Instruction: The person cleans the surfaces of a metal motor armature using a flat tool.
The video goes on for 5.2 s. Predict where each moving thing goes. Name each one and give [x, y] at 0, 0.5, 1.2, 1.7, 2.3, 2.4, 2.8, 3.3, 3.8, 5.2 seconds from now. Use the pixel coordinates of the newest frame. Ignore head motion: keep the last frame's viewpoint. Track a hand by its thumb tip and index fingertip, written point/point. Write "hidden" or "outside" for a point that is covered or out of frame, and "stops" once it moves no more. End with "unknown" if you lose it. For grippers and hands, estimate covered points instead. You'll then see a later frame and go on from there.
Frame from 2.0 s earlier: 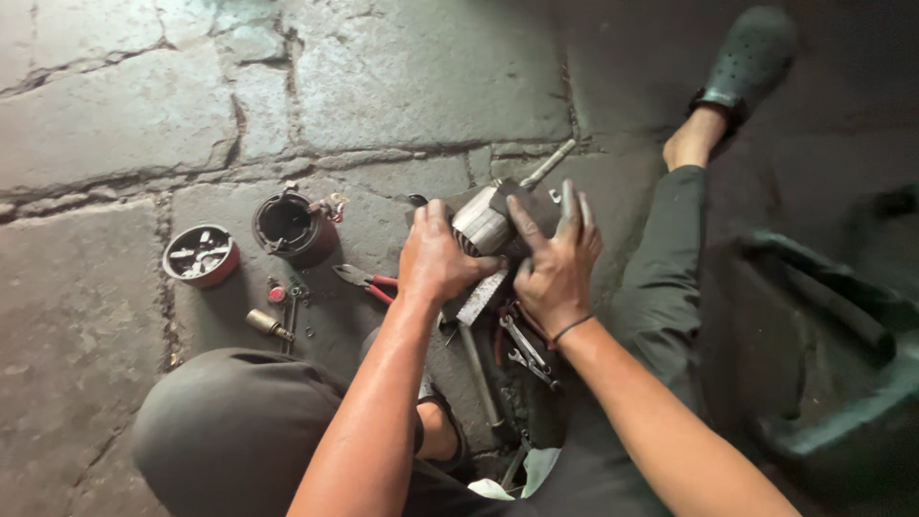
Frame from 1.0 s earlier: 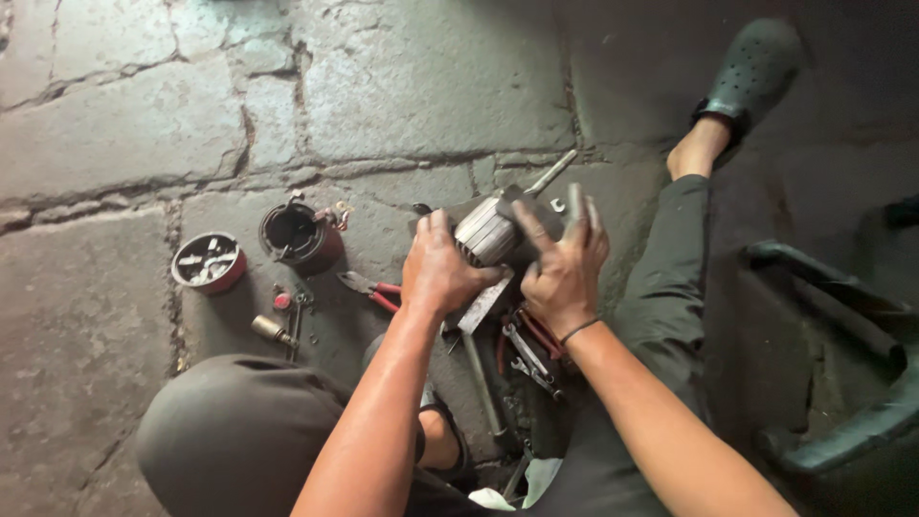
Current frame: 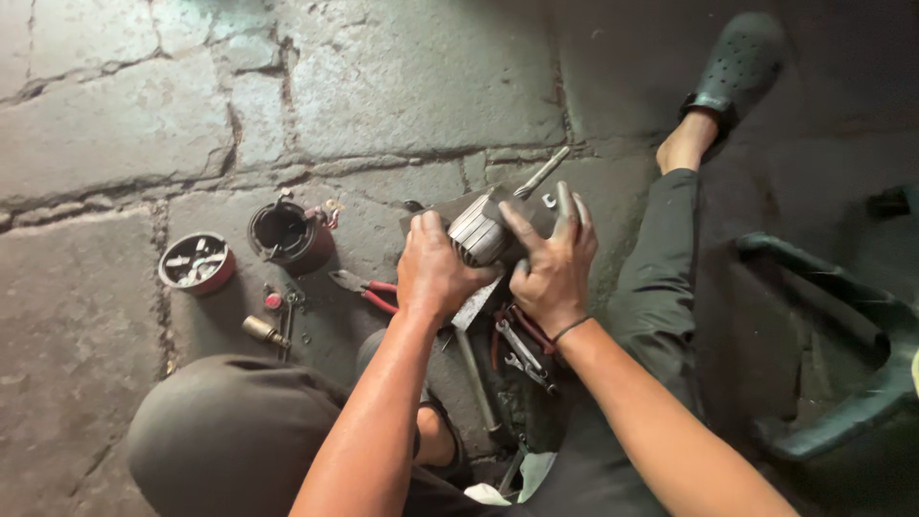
small flat dark abrasive piece: [513, 211] [517, 211] [515, 215] [511, 230] [511, 215] [484, 237] [484, 235] [484, 233] [484, 230] hidden
left hand: [495, 271]/[442, 227] [495, 270]/[444, 226] [494, 263]/[444, 223] [499, 267]/[444, 221] [497, 266]/[442, 217] [498, 267]/[441, 217] [497, 265]/[447, 219] [487, 250]/[444, 217] [485, 247]/[447, 220] [468, 249]/[452, 224]
right hand: [519, 265]/[486, 217] [520, 255]/[483, 215] [523, 247]/[491, 207] [522, 273]/[498, 220] [517, 272]/[486, 224] [522, 268]/[490, 217] [510, 278]/[496, 220] [504, 302]/[487, 237] [490, 311]/[481, 233] [493, 303]/[471, 242]

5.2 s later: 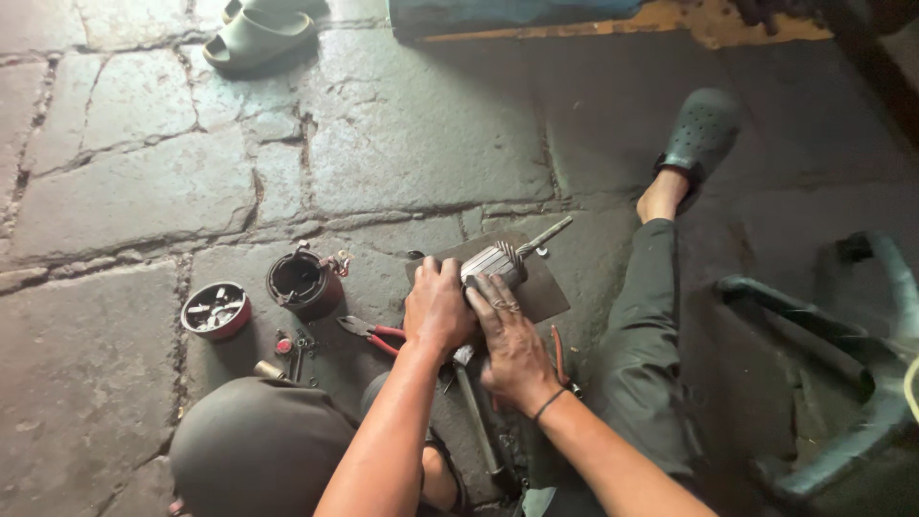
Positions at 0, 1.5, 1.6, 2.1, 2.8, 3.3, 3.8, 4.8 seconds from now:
metal motor armature with shaft: [490, 270] [429, 255] [430, 256] [460, 283] [475, 276] [474, 276] [487, 278] [480, 289]
left hand: [468, 296]/[453, 274] [407, 274]/[395, 278] [411, 277]/[395, 280] [465, 325]/[427, 301] [474, 323]/[436, 298] [477, 329]/[437, 300] [477, 323]/[444, 295] [482, 330]/[440, 310]
right hand: [491, 345]/[469, 288] [425, 316]/[417, 262] [429, 317]/[417, 263] [511, 322]/[470, 274] [513, 338]/[469, 287] [519, 310]/[484, 249] [510, 318]/[472, 274] [524, 329]/[483, 280]

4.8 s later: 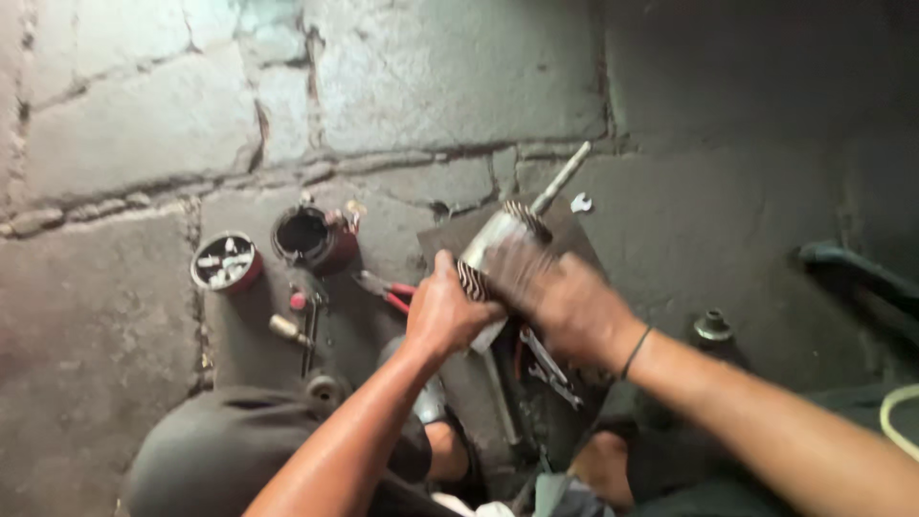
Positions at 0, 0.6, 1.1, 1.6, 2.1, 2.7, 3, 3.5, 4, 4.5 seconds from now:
left hand: [499, 301]/[450, 270] [499, 296]/[451, 261] [501, 292]/[450, 253] [499, 290]/[451, 249] [501, 293]/[455, 251] [499, 291]/[450, 250] [496, 291]/[447, 250] [499, 291]/[448, 251] [493, 290]/[447, 250] [493, 290]/[439, 252]
right hand: [550, 307]/[500, 245] [547, 288]/[504, 227] [549, 290]/[492, 230] [559, 264]/[508, 207] [542, 292]/[484, 243] [543, 299]/[502, 229] [553, 284]/[508, 209] [541, 285]/[489, 226] [550, 275]/[501, 209] [538, 287]/[487, 220]

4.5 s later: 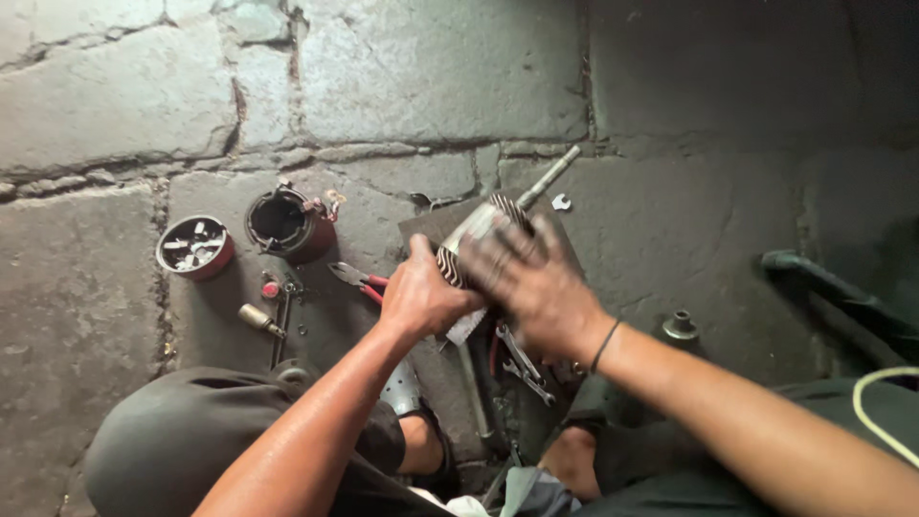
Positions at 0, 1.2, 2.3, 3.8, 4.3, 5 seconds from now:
right hand: [521, 295]/[473, 227] [517, 309]/[468, 247] [530, 296]/[483, 232] [527, 286]/[478, 231] [531, 277]/[487, 216] [541, 283]/[484, 227]

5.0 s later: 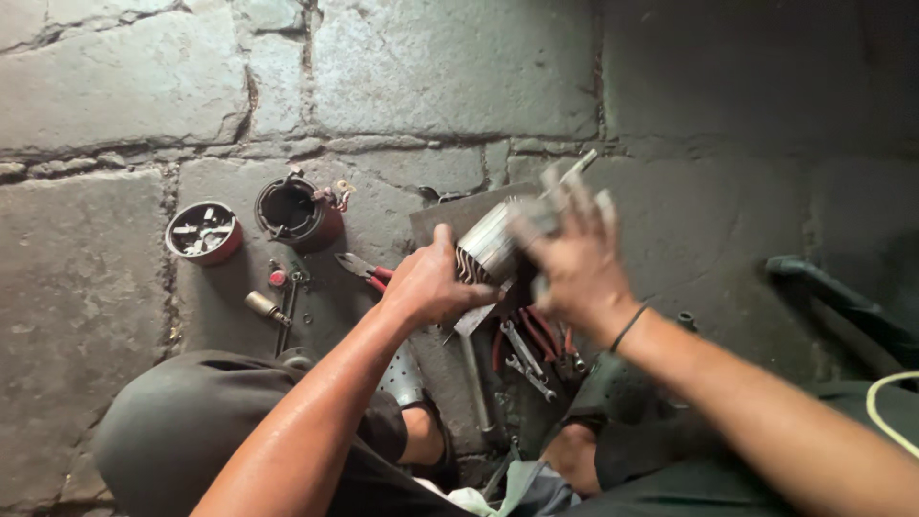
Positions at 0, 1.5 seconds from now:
left hand: [494, 296]/[442, 247] [471, 300]/[448, 251]
right hand: [545, 283]/[491, 226] [539, 304]/[503, 224]

